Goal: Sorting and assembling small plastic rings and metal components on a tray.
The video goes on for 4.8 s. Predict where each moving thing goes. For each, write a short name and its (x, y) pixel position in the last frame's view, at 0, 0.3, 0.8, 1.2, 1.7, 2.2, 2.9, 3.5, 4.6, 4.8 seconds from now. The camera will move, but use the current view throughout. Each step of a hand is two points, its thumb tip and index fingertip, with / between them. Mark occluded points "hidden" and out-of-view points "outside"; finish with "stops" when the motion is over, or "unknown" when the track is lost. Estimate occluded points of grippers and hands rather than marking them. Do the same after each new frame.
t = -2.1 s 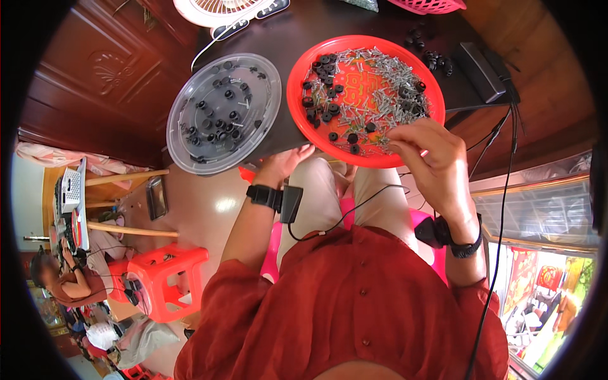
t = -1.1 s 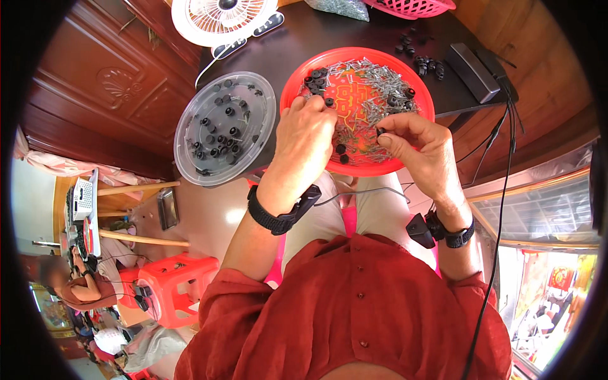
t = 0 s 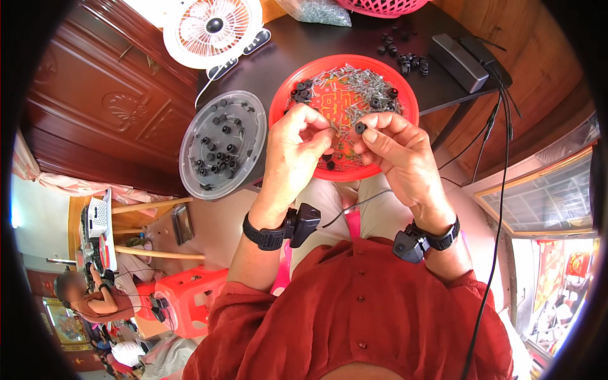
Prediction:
small black plastic ring: (360, 127) (347, 134) (350, 133) (353, 144) (401, 131) (402, 133) (373, 139) (356, 144) (348, 147) (348, 148)
small metal pin: (334, 128) (340, 132) (340, 134) (366, 130) (396, 126) (397, 130) (365, 137) (351, 142) hidden hidden
black plastic wheel cap: hidden hidden hidden hidden (301, 141) (309, 134) (327, 117) (345, 139) (338, 142) (340, 145)
left hand: (330, 131)/(327, 123) (336, 135)/(336, 117) (336, 138)/(335, 132) (340, 144)/(340, 133) (306, 144)/(306, 131) (307, 143)/(304, 131) (326, 123)/(328, 104) (335, 143)/(336, 128) (331, 151)/(336, 126) (332, 154)/(337, 129)
right hand: (371, 131)/(364, 124) (357, 132)/(351, 128) (362, 134)/(353, 126) (360, 145)/(353, 138) (412, 134)/(405, 126) (411, 138)/(405, 127) (380, 145)/(377, 134) (362, 153)/(361, 141) (354, 156)/(356, 147) (353, 157)/(353, 148)

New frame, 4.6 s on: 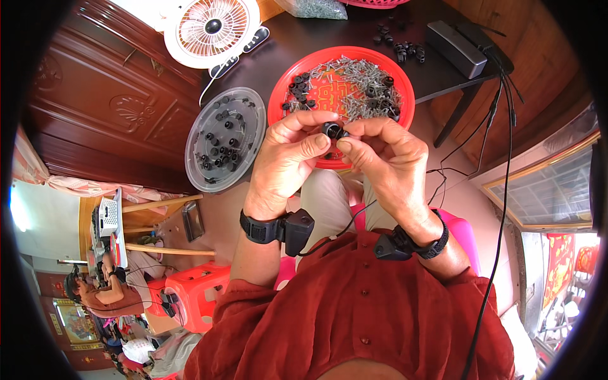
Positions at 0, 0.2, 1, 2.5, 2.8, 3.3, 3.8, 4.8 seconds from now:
small black plastic ring: (342, 135) (342, 136) (347, 134) (345, 140) (347, 149) (347, 154) (350, 154) hidden
black plastic wheel cap: (332, 130) (333, 133) (339, 133) (340, 137) (341, 145) (341, 152) (344, 151) hidden
left hand: (325, 140)/(329, 114) (326, 142)/(330, 117) (337, 142)/(337, 120) (335, 141)/(332, 110) (336, 147)/(339, 119) (338, 154)/(346, 126) (342, 154)/(344, 139) (304, 158)/(309, 156)
right hand: (348, 143)/(349, 134) (346, 144)/(346, 135) (356, 137)/(351, 123) (355, 138)/(354, 134) (353, 148)/(353, 145) (354, 155)/(354, 152) (353, 154)/(354, 136) (368, 193)/(361, 182)

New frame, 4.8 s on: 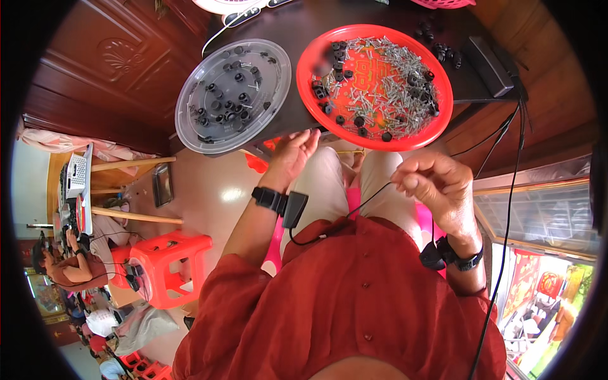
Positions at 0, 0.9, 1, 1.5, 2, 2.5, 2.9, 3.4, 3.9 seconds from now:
small black plastic ring: hidden hidden hidden hidden (350, 74) (390, 105) (385, 109) (390, 119) (403, 122)
small metal pin: hidden hidden hidden hidden hidden (400, 103) (399, 109) (403, 113) (407, 118)
left hand: (310, 131)/(314, 130) (332, 110)/(326, 103) (330, 109)/(325, 101) (330, 110)/(336, 98) (352, 101)/(353, 88) (387, 110)/(390, 95) (383, 117)/(383, 98) (383, 124)/(389, 108) (398, 131)/(398, 113)
right hand: (406, 182)/(400, 169) (386, 113)/(381, 103) (388, 112)/(383, 102) (409, 92)/(400, 79) (430, 95)/(427, 85) (406, 108)/(410, 97) (409, 114)/(414, 101) (405, 121)/(411, 110) (412, 131)/(412, 119)

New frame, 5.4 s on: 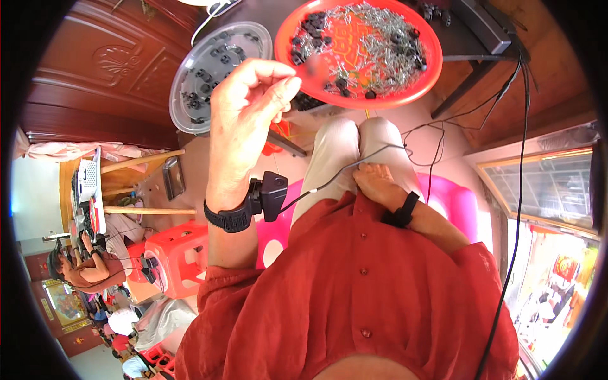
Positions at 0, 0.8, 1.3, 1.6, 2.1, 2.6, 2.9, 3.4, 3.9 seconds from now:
small black plastic ring: hidden (428, 164) (403, 66) (388, 64) (395, 73) (391, 77) (387, 79) (384, 79) (378, 78)
small metal pin: hidden hidden (395, 69) (378, 60) (387, 71) (384, 75) hidden hidden hidden
black plastic wheel cap: hidden (299, 57) (345, 47) (359, 52) (373, 66) (374, 73) (376, 76) (374, 76) (369, 72)
left hand: (298, 83)/(294, 78) (292, 63)/(292, 49) (339, 51)/(343, 38) (345, 55)/(353, 39) (364, 78)/(367, 38) (359, 84)/(370, 60) (363, 86)/(375, 62) (366, 82)/(374, 59) (369, 85)/(368, 60)
right hand: (362, 181)/(362, 180) (433, 177)/(421, 158) (411, 73)/(404, 55) (396, 69)/(388, 56) (399, 84)/(399, 70) (396, 85)/(395, 73) (391, 86)/(393, 77) (391, 85)/(389, 70) (386, 87)/(385, 73)

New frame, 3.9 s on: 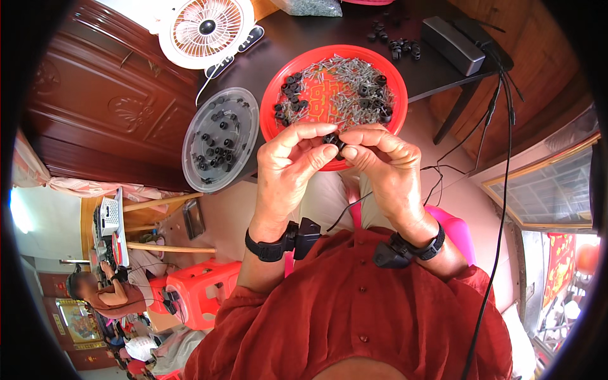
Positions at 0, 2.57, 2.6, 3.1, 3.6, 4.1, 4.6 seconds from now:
small black plastic ring: (340, 143) (343, 192) (338, 192) hidden hidden hidden hidden
black plastic wheel cap: (332, 140) (337, 191) (335, 190) hidden hidden hidden hidden
left hand: (333, 150)/(331, 128) (343, 201)/(337, 183) (341, 204)/(335, 186) (307, 150)/(308, 149) (335, 186)/(340, 185) (290, 119)/(290, 109) (297, 116)/(301, 106)
right hand: (347, 150)/(344, 139) (353, 191)/(352, 178) (353, 194)/(351, 181) (381, 168)/(378, 167) (337, 131)/(319, 121) (341, 123)/(334, 119) (362, 118)/(354, 109)

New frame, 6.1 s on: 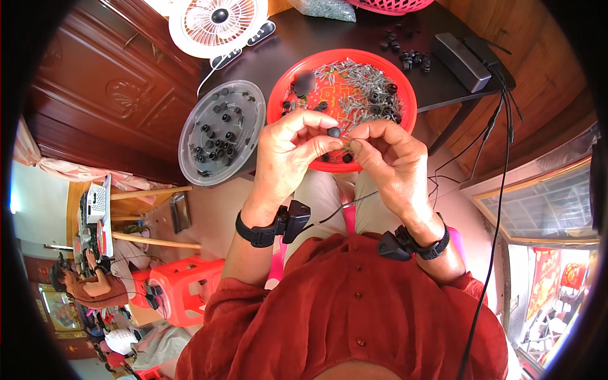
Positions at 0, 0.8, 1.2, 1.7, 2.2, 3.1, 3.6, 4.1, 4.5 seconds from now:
small black plastic ring: (333, 132) (330, 133) (336, 139) (341, 143) (416, 132) (405, 139) stops
small metal pin: (346, 139) (335, 135) (341, 139) (349, 144) (420, 125) (399, 137) stops
left hand: (335, 138)/(333, 121) (317, 134)/(330, 125) (327, 142)/(334, 135) (323, 140)/(337, 145) (299, 117)/(296, 108) (303, 116)/(301, 103) (294, 102)/(295, 85) (303, 110)/(318, 86) (298, 135)/(315, 107)
right hand: (358, 144)/(355, 135) (345, 141)/(345, 134) (350, 144)/(350, 137) (350, 157)/(352, 139) (422, 137)/(419, 120) (413, 143)/(409, 130) stops

